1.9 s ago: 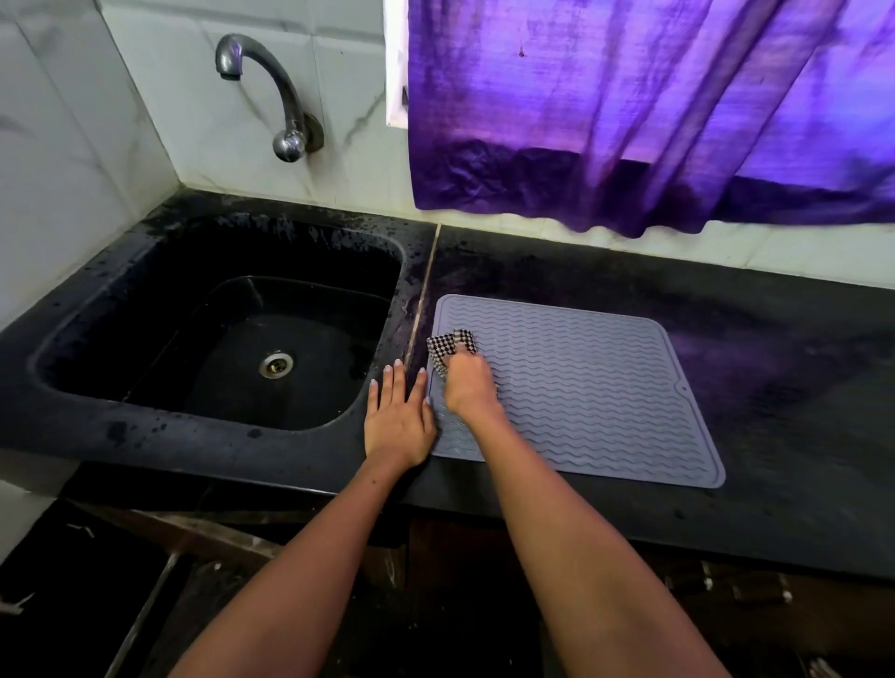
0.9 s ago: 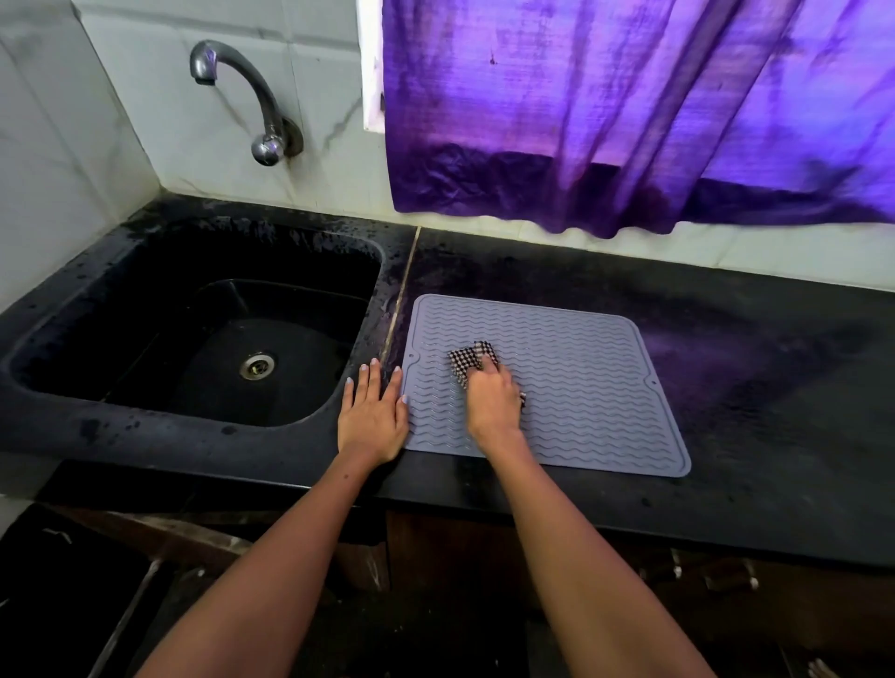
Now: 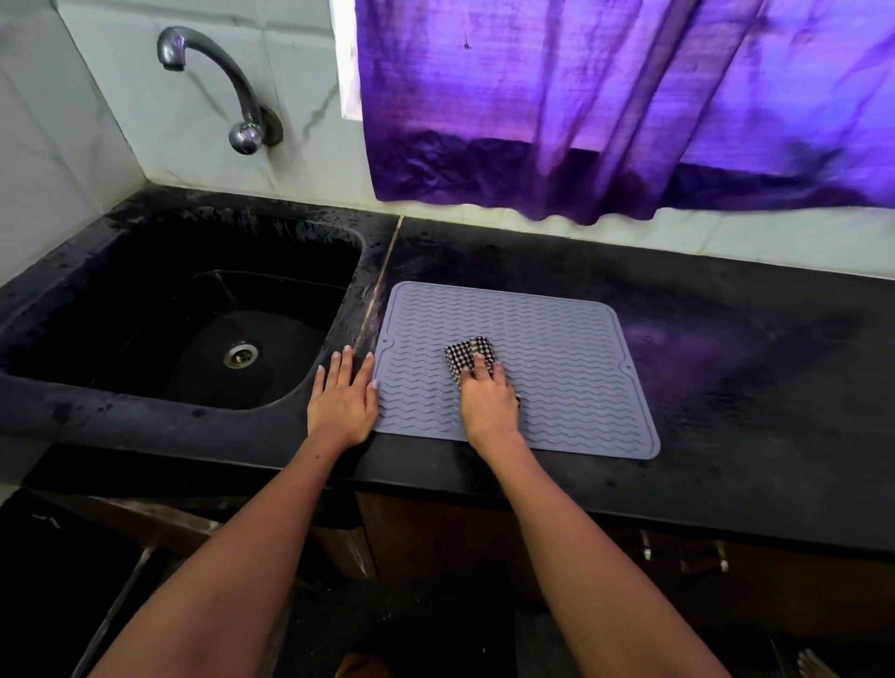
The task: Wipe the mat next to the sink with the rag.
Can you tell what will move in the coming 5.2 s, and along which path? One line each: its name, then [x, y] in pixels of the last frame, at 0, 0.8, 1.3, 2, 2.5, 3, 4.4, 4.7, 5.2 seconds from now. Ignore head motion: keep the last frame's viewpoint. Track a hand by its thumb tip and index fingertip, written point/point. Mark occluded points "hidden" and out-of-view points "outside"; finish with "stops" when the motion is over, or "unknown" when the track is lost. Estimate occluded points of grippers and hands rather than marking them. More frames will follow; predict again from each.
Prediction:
black and white checkered rag: [471, 358] [502, 362] [537, 366] [568, 366] [607, 372] [627, 379] [592, 412] [574, 396] [510, 400]
right hand: [475, 392]/[469, 363] [508, 397]/[502, 366] [540, 398]/[538, 369] [569, 398]/[567, 375] [611, 396]/[604, 387] [640, 393]/[640, 384] [580, 444]/[590, 415] [564, 433]/[567, 418] [507, 443]/[506, 420]

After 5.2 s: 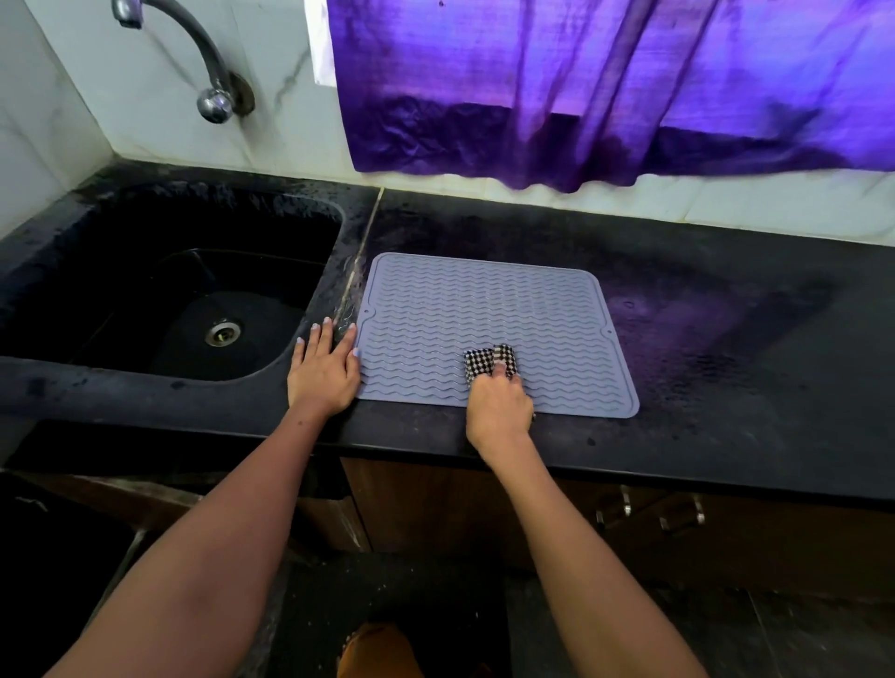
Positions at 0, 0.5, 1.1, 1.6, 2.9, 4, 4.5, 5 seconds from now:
black and white checkered rag: [491, 363] [432, 359] [392, 355] [371, 342] [402, 330] [466, 322] [486, 323] [524, 338]
right hand: [488, 405]/[488, 384] [435, 394]/[433, 365] [389, 383]/[395, 368] [380, 363]/[378, 358] [417, 352]/[411, 345] [478, 343]/[471, 324] [503, 344]/[494, 318] [536, 362]/[526, 342]

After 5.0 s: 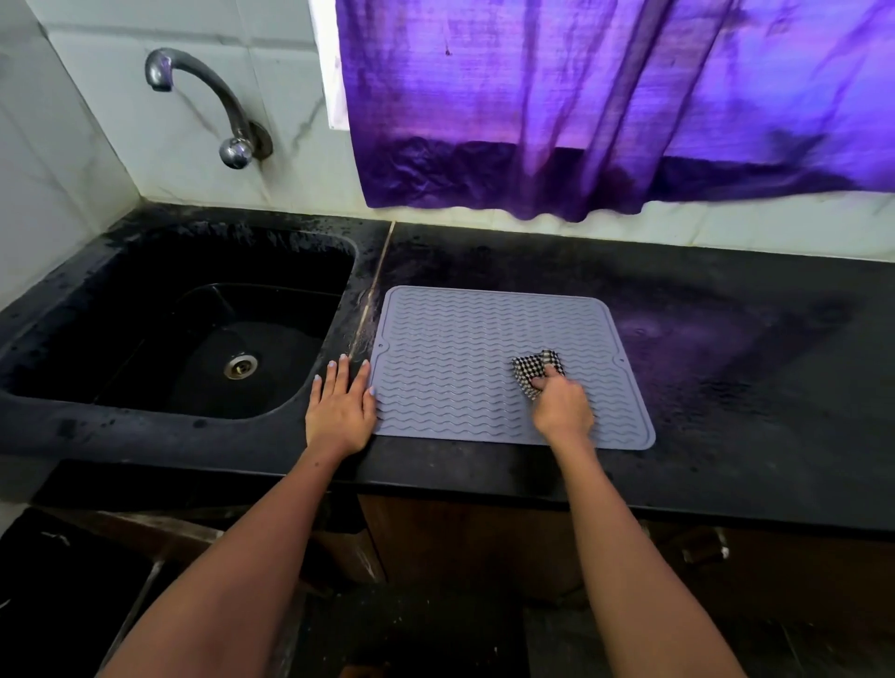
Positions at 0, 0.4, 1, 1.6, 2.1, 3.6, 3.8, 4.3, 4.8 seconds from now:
black and white checkered rag: [537, 370] [573, 377] [608, 389] [634, 398] [615, 401] [463, 389] [461, 383] [403, 386] [382, 384]
right hand: [550, 395]/[539, 373] [576, 412]/[569, 377] [607, 416]/[604, 399] [636, 423]/[637, 417] [607, 431]/[612, 424] [463, 418]/[463, 392] [458, 413]/[462, 403] [398, 413]/[404, 392] [369, 408]/[381, 392]

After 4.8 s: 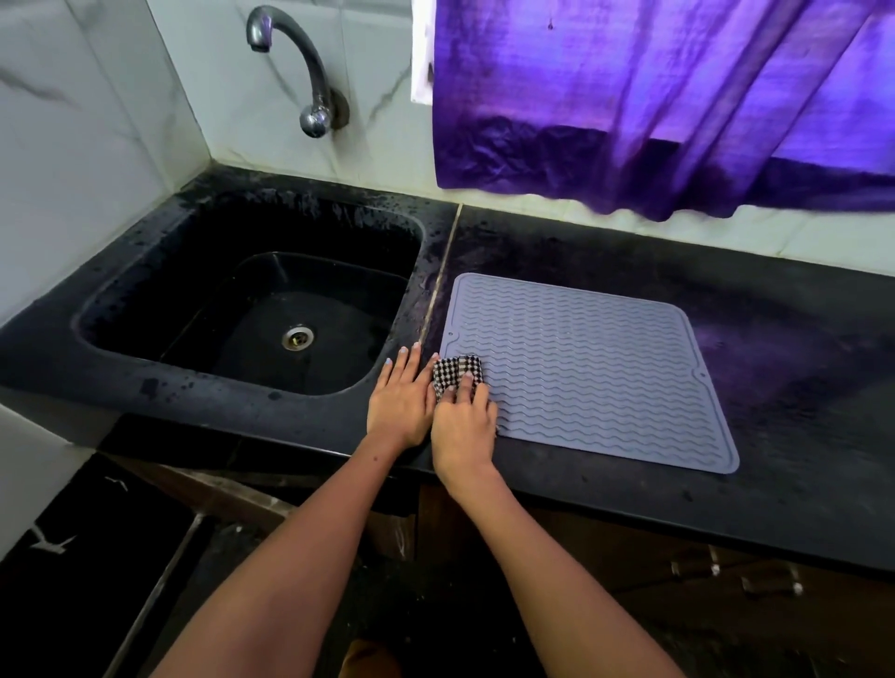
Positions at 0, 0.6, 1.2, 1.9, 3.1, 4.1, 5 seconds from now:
black and white checkered rag: [457, 375] [462, 350] [464, 324] [464, 298] [513, 286] [597, 297] [648, 322]
left hand: [433, 380]/[431, 347] [441, 371]/[433, 342] [441, 365]/[436, 332] stops
right hand: [445, 399]/[454, 383] [447, 370]/[461, 364] [454, 357]/[460, 336] [471, 323]/[467, 303] [515, 317]/[515, 284] [608, 314]/[608, 308] [657, 346]/[649, 327]

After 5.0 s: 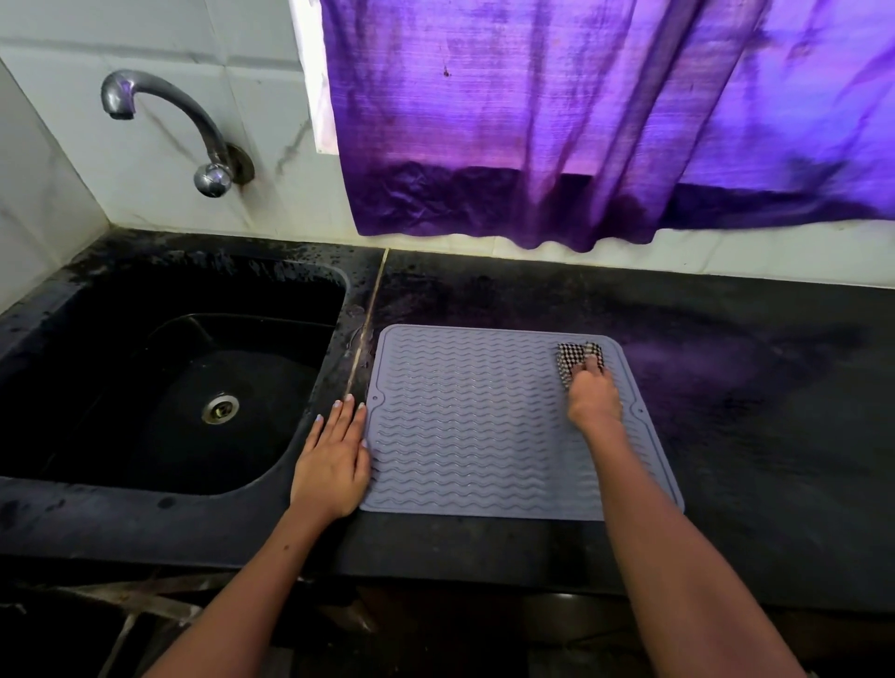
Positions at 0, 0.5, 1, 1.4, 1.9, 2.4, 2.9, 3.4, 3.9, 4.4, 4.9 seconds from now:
black and white checkered rag: [580, 361] [606, 398] [625, 419] [631, 425] [646, 447] [638, 458] [559, 457] [533, 422] [504, 418] [464, 413] [436, 437]
right hand: [591, 387]/[583, 364] [605, 428]/[611, 401] [634, 443]/[636, 431] [640, 442]/[648, 437] [638, 475]/[646, 455] [631, 495]/[638, 461] [583, 505]/[570, 451] [551, 450]/[544, 422] [514, 434]/[512, 428] [467, 458]/[462, 417] [439, 475]/[436, 434]

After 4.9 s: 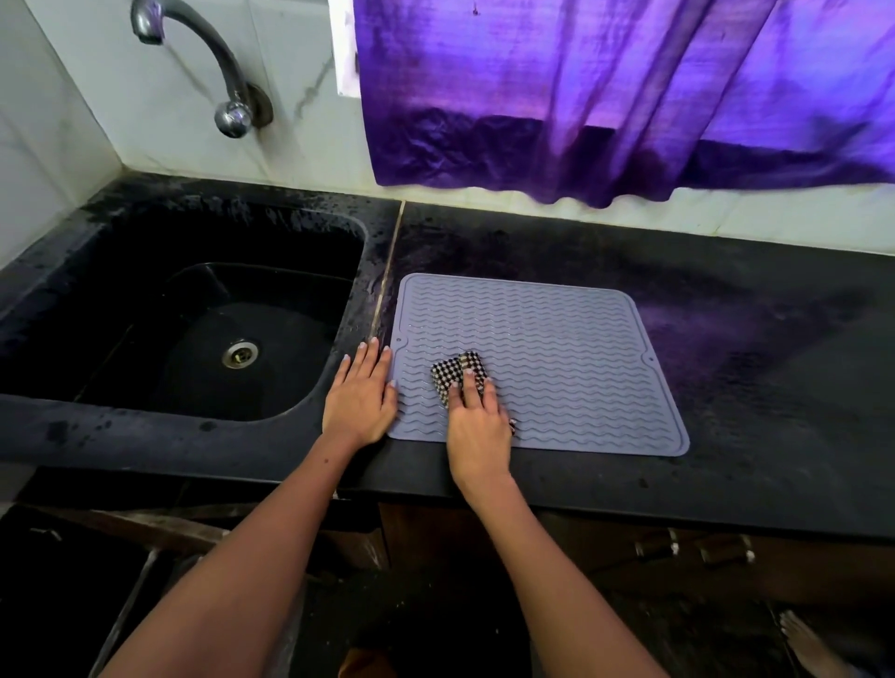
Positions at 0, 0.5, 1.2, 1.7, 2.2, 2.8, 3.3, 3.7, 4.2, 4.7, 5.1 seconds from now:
black and white checkered rag: [460, 375] [425, 358] [422, 341] [471, 341] [508, 344] [537, 344] [563, 341] [571, 348] [602, 352] [634, 354] [649, 363]
right hand: [463, 409]/[460, 372] [429, 390]/[424, 361] [430, 369]/[423, 345] [481, 372]/[472, 349] [518, 379]/[510, 366] [541, 375]/[535, 348] [569, 370]/[561, 353] [576, 378]/[568, 349] [609, 381]/[600, 352] [634, 381]/[628, 358] [657, 381]/[664, 367]

